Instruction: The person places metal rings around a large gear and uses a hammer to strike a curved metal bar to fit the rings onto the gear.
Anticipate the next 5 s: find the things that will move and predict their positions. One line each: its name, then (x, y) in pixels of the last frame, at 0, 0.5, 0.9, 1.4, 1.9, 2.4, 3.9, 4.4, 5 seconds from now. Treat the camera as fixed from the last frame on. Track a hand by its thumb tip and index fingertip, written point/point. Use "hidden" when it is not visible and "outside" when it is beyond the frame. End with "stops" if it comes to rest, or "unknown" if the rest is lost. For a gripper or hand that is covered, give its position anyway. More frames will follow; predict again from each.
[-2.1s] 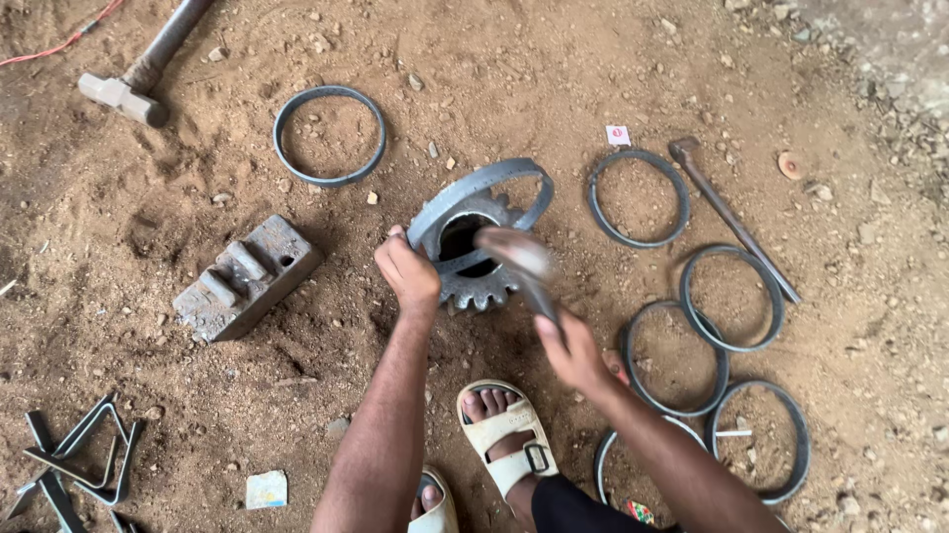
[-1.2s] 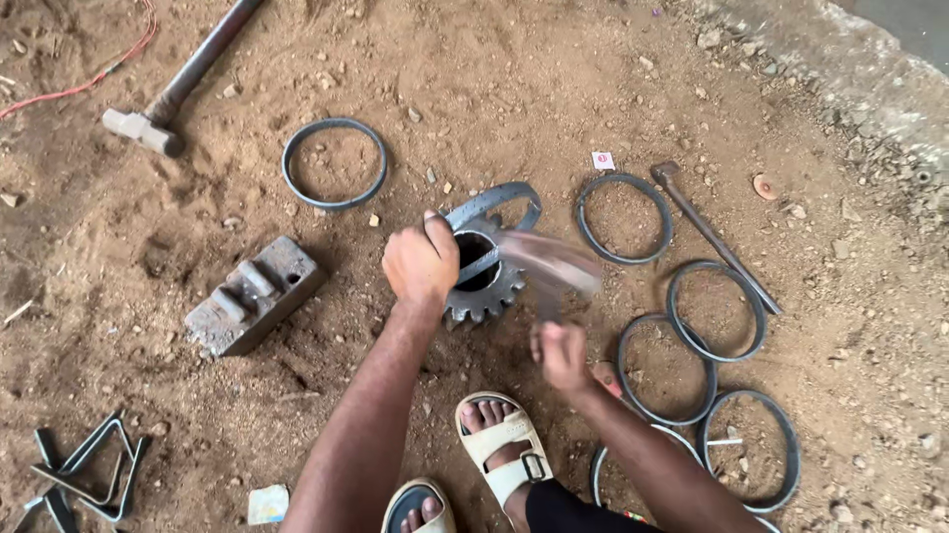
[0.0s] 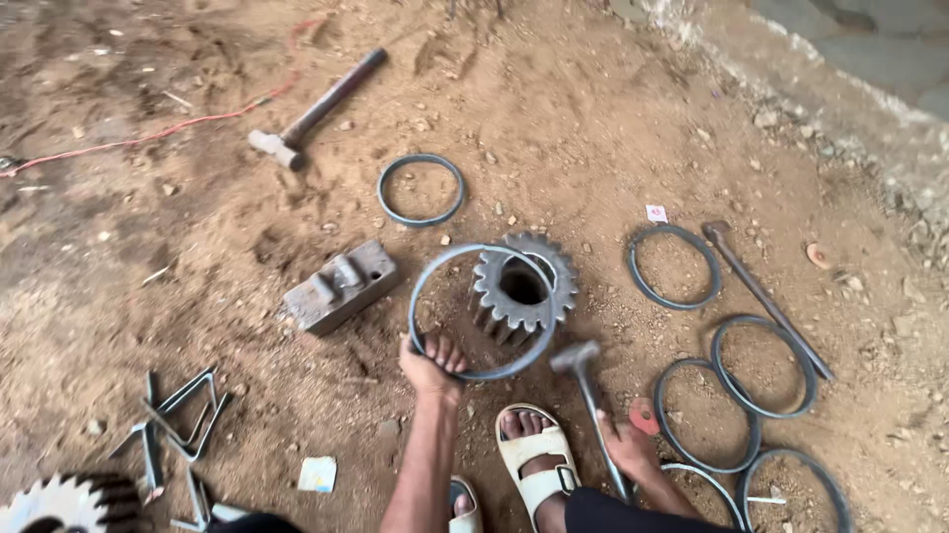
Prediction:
large gray metal ring: (482, 311) (476, 355) (460, 371) (468, 373) (483, 381) (488, 390) (482, 344) (483, 340) (487, 354)
small steel-handled hammer: (592, 403) (572, 496) (572, 496) (572, 496) (572, 496) (572, 496) (651, 401) (654, 311) (682, 328)
left hand: (407, 331)/(425, 348) (402, 405)/(424, 443) (371, 414)/(405, 373) (329, 451)/(401, 367) (327, 455)/(416, 385) (330, 456)/(423, 392) (420, 342)/(428, 349) (423, 346)/(438, 361) (422, 343)/(430, 357)
right hand: (598, 405)/(599, 425) (589, 296)/(562, 295) (607, 262)/(548, 311) (605, 263)/(561, 311) (602, 269)/(569, 319) (603, 278)/(577, 330) (651, 438)/(634, 450) (656, 368)/(631, 378) (687, 373)/(649, 387)

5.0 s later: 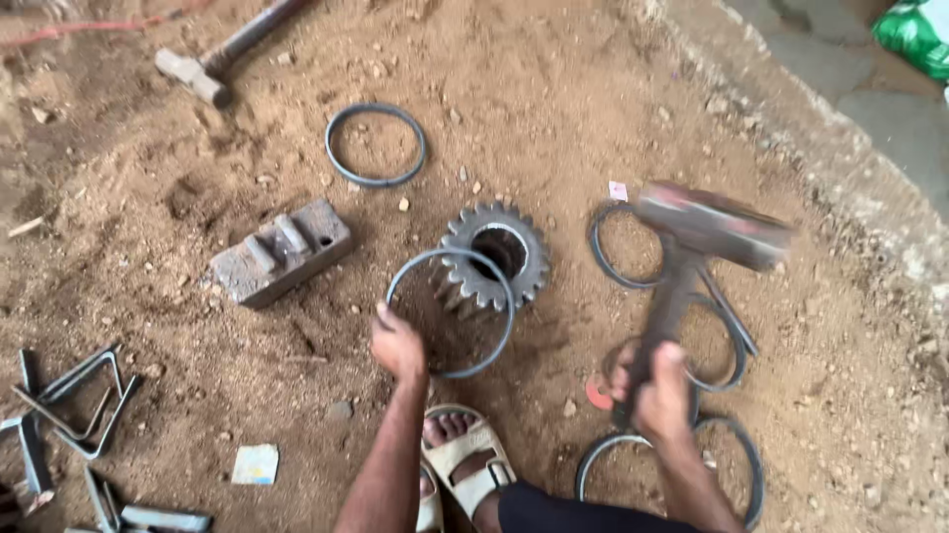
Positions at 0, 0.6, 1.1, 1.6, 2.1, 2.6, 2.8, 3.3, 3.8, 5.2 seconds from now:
large gray metal ring: (449, 312) (446, 303) (450, 309) (481, 335) (470, 334) (466, 334) (469, 317) (526, 311) (519, 269) (498, 234)
small steel-handled hammer: (670, 303) (630, 299) (571, 406) (617, 404) (766, 369) (582, 359) (563, 413) stops
left hand: (380, 297)/(385, 312) (378, 299)/(386, 311) (375, 305)/(401, 315) (487, 394)/(469, 402) (506, 401)/(461, 417) (499, 399)/(457, 413) (508, 380)/(464, 395) (416, 300)/(432, 348) (367, 289)/(432, 290) (361, 282)/(410, 272)
right hand: (675, 349)/(629, 359) (637, 346)/(606, 365) (619, 423)/(602, 432) (628, 432)/(617, 440) (718, 425)/(667, 411) (598, 393)/(583, 399) (604, 433)/(596, 429) (611, 342)/(602, 297) (613, 261)/(595, 257) (623, 220)/(598, 207)

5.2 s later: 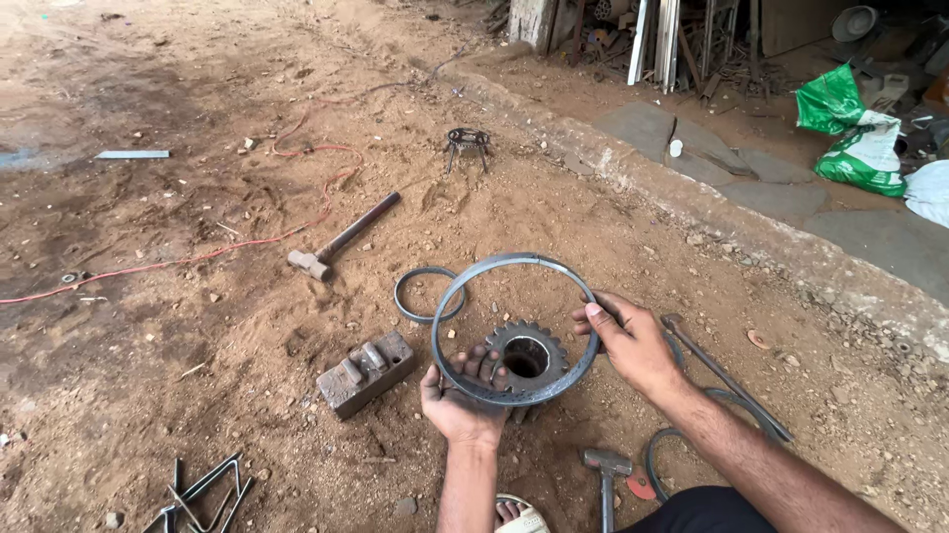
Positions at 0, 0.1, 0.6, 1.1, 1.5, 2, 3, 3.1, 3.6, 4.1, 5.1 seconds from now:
large gray metal ring: (516, 329) (513, 330) (511, 333) (513, 331) (515, 331) (518, 336) (546, 341) (550, 350) (545, 314) (532, 299) (543, 300)
small steel-handled hammer: (607, 496) (607, 496) (607, 496) (607, 496) (607, 496) (607, 496) (607, 496) (607, 496) (607, 496) outside (606, 341)
left hand: (431, 370)/(462, 358) (430, 369)/(462, 358) (426, 374)/(459, 362) (385, 395)/(443, 332) (386, 386)/(442, 330) (391, 383)/(444, 335) (441, 375)/(462, 329) (521, 372)/(493, 324) (504, 298)/(508, 323) (481, 292)/(490, 307) (496, 286)/(500, 301)
right hand: (591, 309)/(579, 307) (592, 311)/(580, 302) (585, 315)/(575, 305) (609, 293)/(582, 309) (631, 284)/(584, 315) (629, 286)/(586, 315) (611, 313)/(596, 316) (599, 336)/(591, 348) (612, 354)/(602, 376) outside (623, 396)/(610, 408)

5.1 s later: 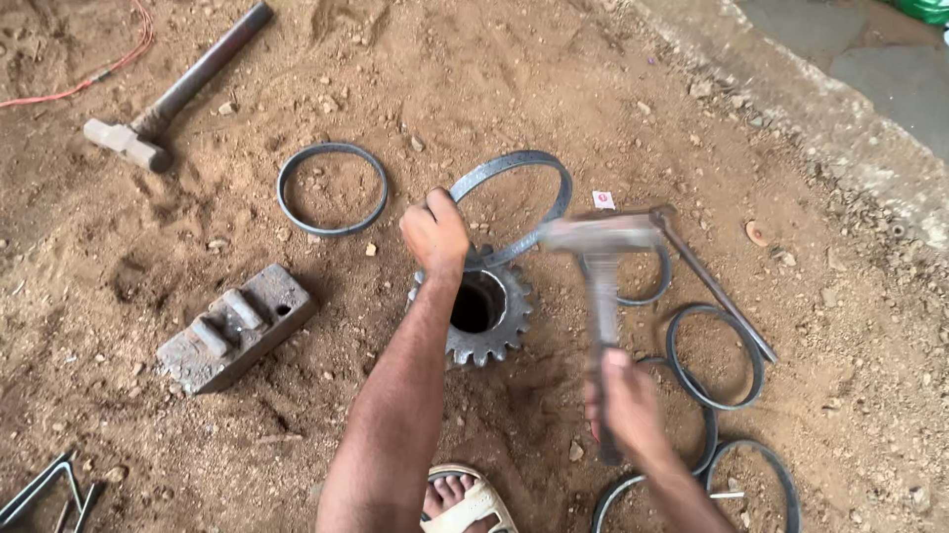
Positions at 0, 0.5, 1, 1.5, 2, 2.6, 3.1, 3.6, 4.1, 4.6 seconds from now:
large gray metal ring: (503, 210) (505, 226) (499, 215) (505, 214) (490, 226) (372, 315) (417, 434) (394, 450) (410, 442) (417, 442)
small steel-handled hammer: (603, 308) (569, 336) (572, 318) (771, 304) (575, 393) outside stops
left hand: (434, 191)/(440, 210) (441, 200)/(442, 216) (426, 205)/(441, 227) (432, 197)/(447, 220) (420, 217)/(426, 229) (253, 382)/(292, 417) outside/(271, 402) outside/(221, 361) outside/(248, 359) outside/(253, 364)
right hand: (609, 355)/(588, 364) (576, 368)/(564, 392) (579, 357)/(567, 375) (699, 357)/(649, 363) (576, 415)/(570, 437) (720, 332)/(679, 333) (662, 276)/(531, 332) (707, 315)/(531, 379) (696, 313)/(539, 374) (679, 309)/(538, 369)

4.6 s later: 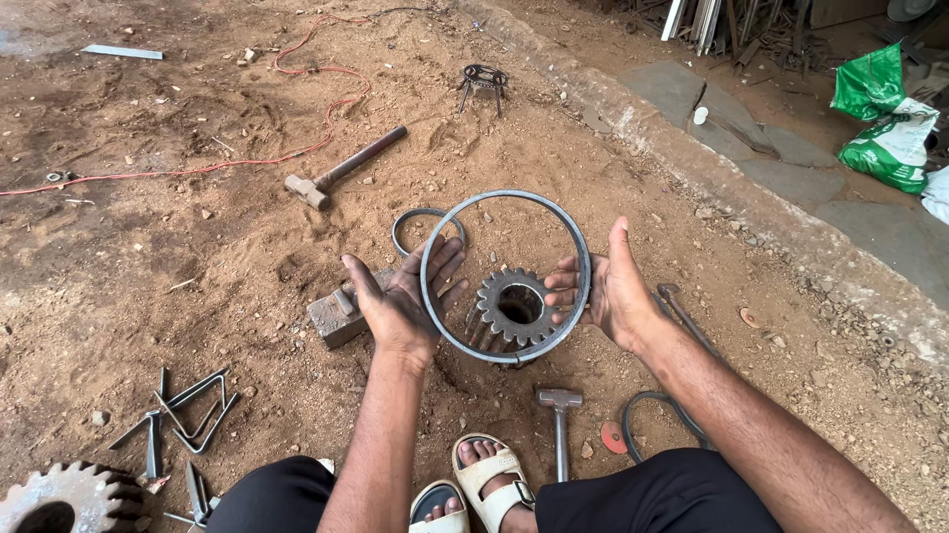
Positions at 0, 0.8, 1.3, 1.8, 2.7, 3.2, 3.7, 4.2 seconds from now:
left hand: (343, 261)/(437, 236) (321, 273)/(415, 235) (321, 275)/(410, 230) (324, 277)/(412, 229) (330, 279)/(414, 229) (321, 283)/(407, 231) (325, 280)/(408, 230) (331, 277)/(416, 228)

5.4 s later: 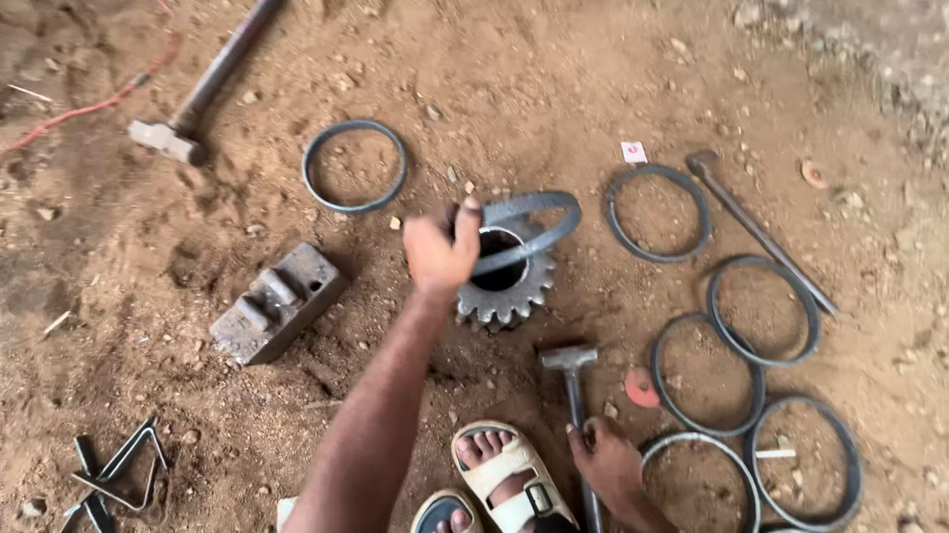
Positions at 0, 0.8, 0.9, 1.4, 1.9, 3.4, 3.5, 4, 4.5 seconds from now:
large gray metal ring: (513, 232) (513, 225) (514, 224) (508, 226) (510, 244) (509, 260) (502, 222) (380, 292) (243, 354)
small steel-handled hammer: (577, 415) (582, 397) (558, 364) (508, 322) (538, 324) (539, 346) (568, 342) outside outside
left hand: (467, 199)/(463, 225) (468, 188)/(462, 213) (470, 184)/(460, 205) (467, 182)/(459, 202) (455, 191)/(448, 209) (451, 201)/(443, 220) (442, 202)/(436, 221) (295, 341)/(323, 365) (225, 435)/(243, 482)
right hand: (568, 424)/(586, 431) (598, 428)/(583, 454) (575, 394)/(556, 418) (526, 344)/(508, 371) (547, 338)/(521, 375) (549, 369)/(526, 389) (585, 389)/(555, 410) (595, 450)/(604, 462) (334, 312)/(369, 244)

